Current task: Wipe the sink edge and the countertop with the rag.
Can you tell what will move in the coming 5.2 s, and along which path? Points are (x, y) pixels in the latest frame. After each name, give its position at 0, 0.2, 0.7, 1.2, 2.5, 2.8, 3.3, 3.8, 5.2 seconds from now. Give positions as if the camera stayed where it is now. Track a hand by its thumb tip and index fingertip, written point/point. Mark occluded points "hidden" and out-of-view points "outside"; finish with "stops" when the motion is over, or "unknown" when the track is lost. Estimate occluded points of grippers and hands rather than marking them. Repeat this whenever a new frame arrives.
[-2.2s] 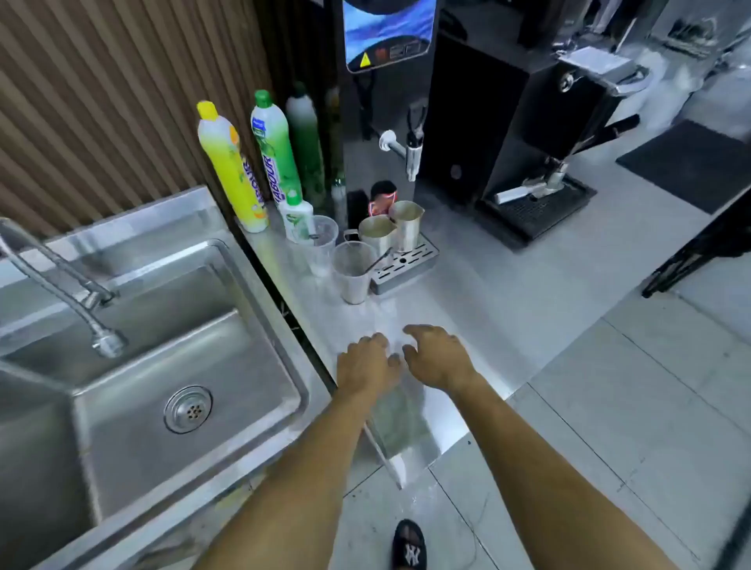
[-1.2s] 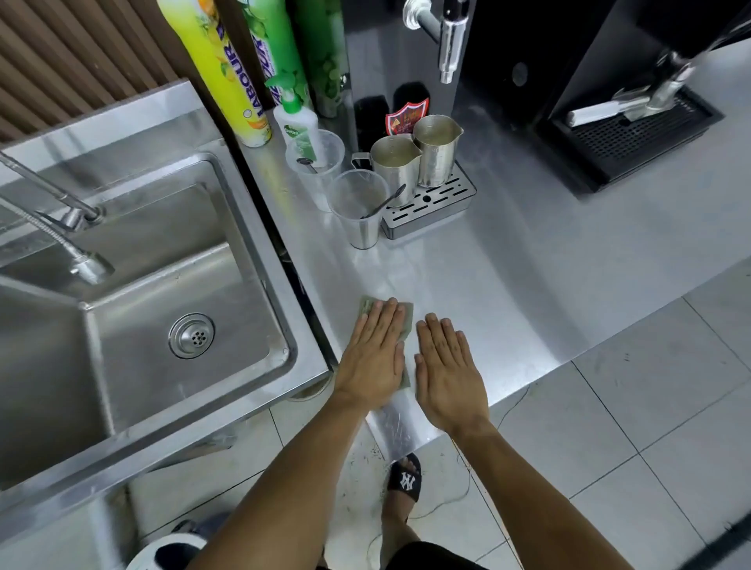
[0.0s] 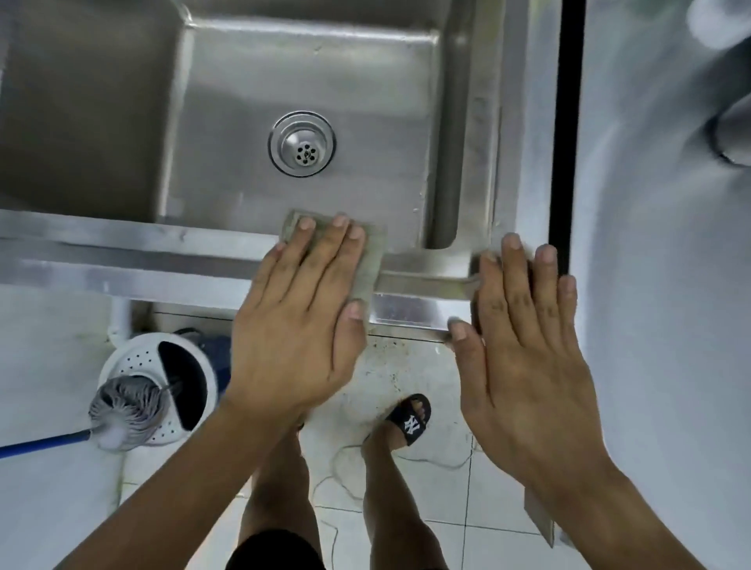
green folded rag: (332, 264) (322, 263) (246, 256) (194, 255) (61, 265) (36, 268) (57, 264) (3, 261) outside
left hand: (345, 293)/(342, 234) (361, 286)/(346, 224) (277, 277)/(271, 217) (236, 276)/(231, 219) (81, 252)/(38, 218) (43, 244)/(2, 214) (72, 249)/(38, 212) outside outside
right hand: (470, 323)/(499, 253) (417, 287)/(435, 219) (329, 274)/(341, 217) (294, 273)/(310, 216) (169, 284)/(150, 233) (171, 287)/(150, 239) (171, 288)/(149, 242) (172, 285)/(147, 241) (47, 267)/(42, 219)

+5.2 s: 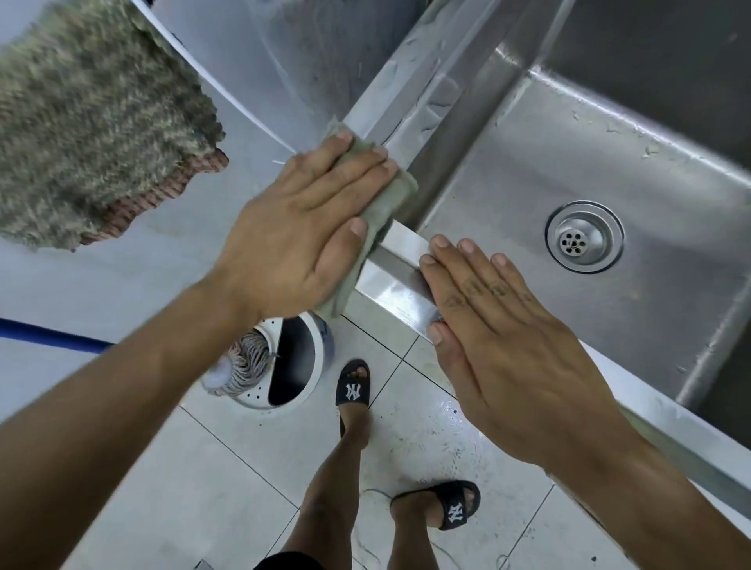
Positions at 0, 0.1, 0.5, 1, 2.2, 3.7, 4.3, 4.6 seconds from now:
green folded rag: (354, 212) (352, 213) (366, 187) (361, 158) (435, 44) outside outside outside
left hand: (357, 218)/(377, 164) (355, 219)/(379, 165) (386, 194)/(420, 132) (320, 206)/(303, 140) (358, 204)/(352, 128) (404, 157)/(404, 92) (453, 67)/outside (486, 25)/outside
right hand: (442, 320)/(439, 256) (441, 322)/(438, 258) (441, 323)/(435, 257) (389, 173)/(373, 121) (395, 67)/(378, 18) outside outside outside

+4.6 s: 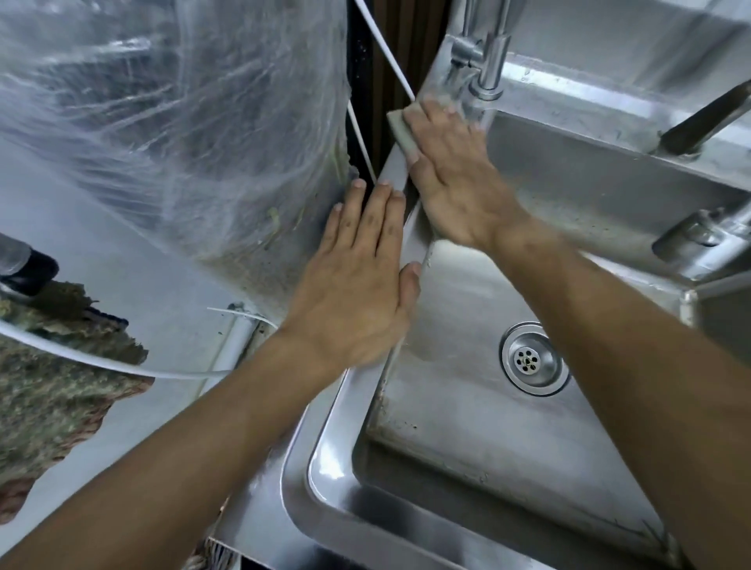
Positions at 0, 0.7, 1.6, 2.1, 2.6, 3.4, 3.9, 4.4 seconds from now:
green folded rag: (432, 147) (444, 103) (448, 84) (451, 86) (447, 59) (451, 57) (453, 55) (452, 89)
left hand: (410, 257)/(388, 189) (436, 225)/(414, 167) (435, 211)/(422, 154) stops
right hand: (414, 148)/(408, 107) (431, 119)/(421, 77) (431, 97)/(429, 51) (433, 106)/(434, 59) (419, 65)/(426, 28) (409, 72)/(422, 27) (410, 69)/(421, 33) (428, 114)/(433, 60)

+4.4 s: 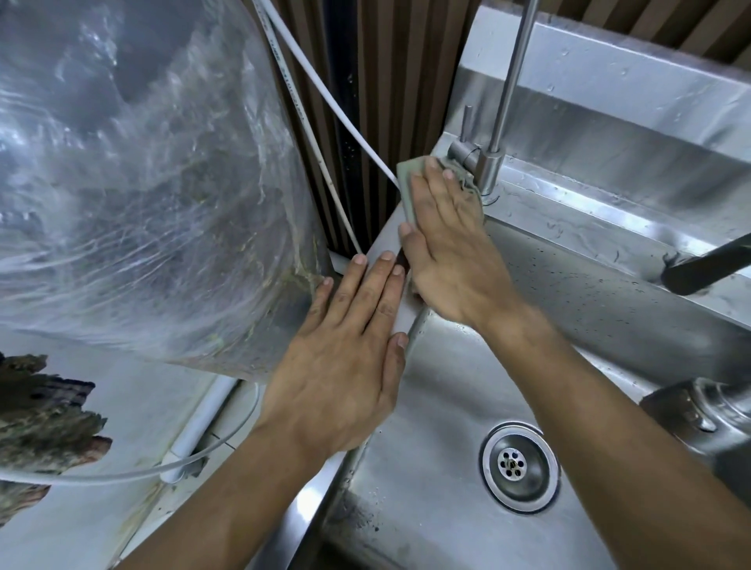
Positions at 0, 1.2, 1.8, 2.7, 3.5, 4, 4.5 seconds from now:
green folded rag: (437, 197) (432, 212) (433, 199) (428, 204) (557, 63) (545, 58) (558, 72)
left hand: (398, 332)/(393, 267) (396, 333)/(387, 265) (394, 334)/(388, 266) (392, 341)/(386, 276) (443, 223)/(441, 167) (457, 228)/(451, 176) (458, 230)/(456, 179)
right hand: (409, 221)/(420, 166) (408, 241)/(413, 189) (420, 213)/(423, 172) (426, 213)/(420, 181) (537, 102)/(549, 23) (539, 110)/(524, 34) (534, 110)/(537, 29)

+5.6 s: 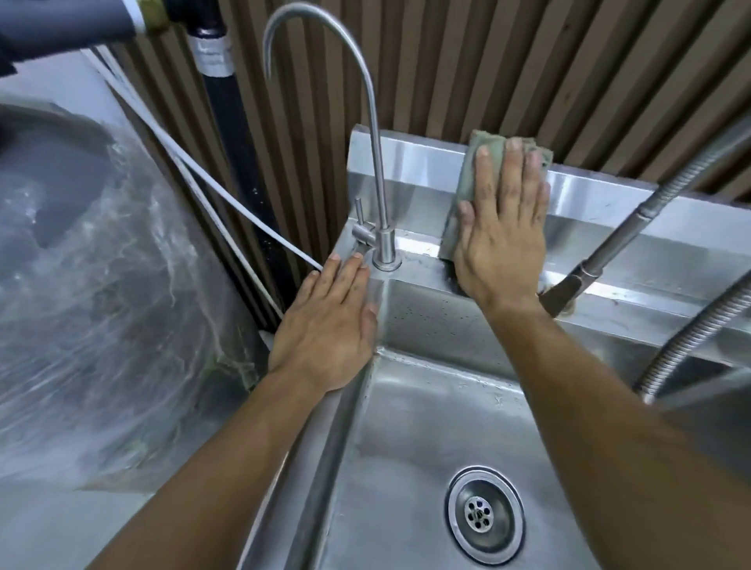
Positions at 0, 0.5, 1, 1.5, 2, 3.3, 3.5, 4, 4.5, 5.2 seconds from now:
green folded rag: (493, 194) (511, 192) (530, 195) (550, 198) (562, 201) (550, 201) (533, 223) outside (713, 209) (673, 211)
left hand: (369, 297)/(364, 256) (374, 299)/(367, 259) (375, 298)/(367, 259) (405, 269)/(423, 239) (500, 196)/(518, 143) (494, 194)/(520, 142) (476, 209)/(517, 144) (514, 216)/(535, 150) (554, 218)/(578, 160) (551, 210)/(576, 151)
right hand: (471, 199)/(492, 145) (494, 195)/(530, 153) (505, 194)/(548, 154) (527, 191)/(582, 166) (534, 201)/(578, 169) (543, 188)/(544, 175) (514, 231)/(518, 206) outside (664, 211)/(681, 173) (647, 232)/(668, 180)

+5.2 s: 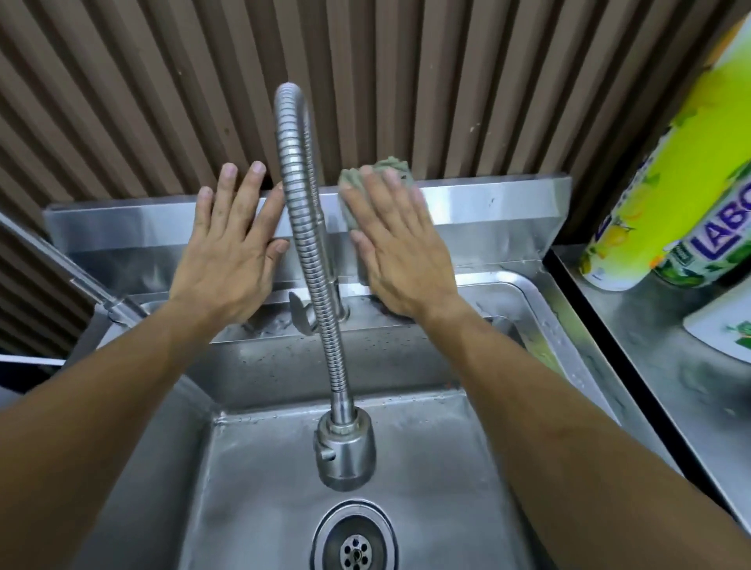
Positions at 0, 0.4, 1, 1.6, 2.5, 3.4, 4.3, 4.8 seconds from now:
green folded rag: (375, 206) (344, 196) (531, 191) (522, 206) (358, 192) (452, 201) (486, 193) (509, 264)
left hand: (281, 234)/(276, 176) (283, 234)/(267, 170) (286, 239)/(259, 172) (285, 237)/(259, 171) (287, 238)/(261, 174) (281, 242)/(254, 179) (276, 244)/(256, 179) (185, 325)/(174, 273)
right hand: (364, 230)/(360, 180) (321, 237)/(308, 185) (516, 185)/(552, 155) (524, 186)/(564, 183) (345, 239)/(333, 190) (437, 228)/(429, 177) (485, 223)/(461, 174) (543, 345)/(528, 314)

